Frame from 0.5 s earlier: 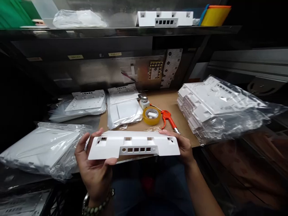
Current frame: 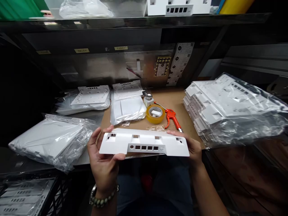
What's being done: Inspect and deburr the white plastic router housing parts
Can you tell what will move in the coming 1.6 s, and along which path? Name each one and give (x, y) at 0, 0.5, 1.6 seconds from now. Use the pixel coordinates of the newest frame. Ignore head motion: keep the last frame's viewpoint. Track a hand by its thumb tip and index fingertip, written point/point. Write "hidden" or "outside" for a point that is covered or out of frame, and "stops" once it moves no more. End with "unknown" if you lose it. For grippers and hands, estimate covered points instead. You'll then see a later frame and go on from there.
white plastic router housing: (144, 143) (142, 143) (150, 152)
left hand: (126, 155)/(100, 129) (119, 146)/(102, 128) (103, 130)/(126, 127)
right hand: (174, 142)/(173, 133) (175, 143)/(171, 134) (184, 150)/(181, 142)

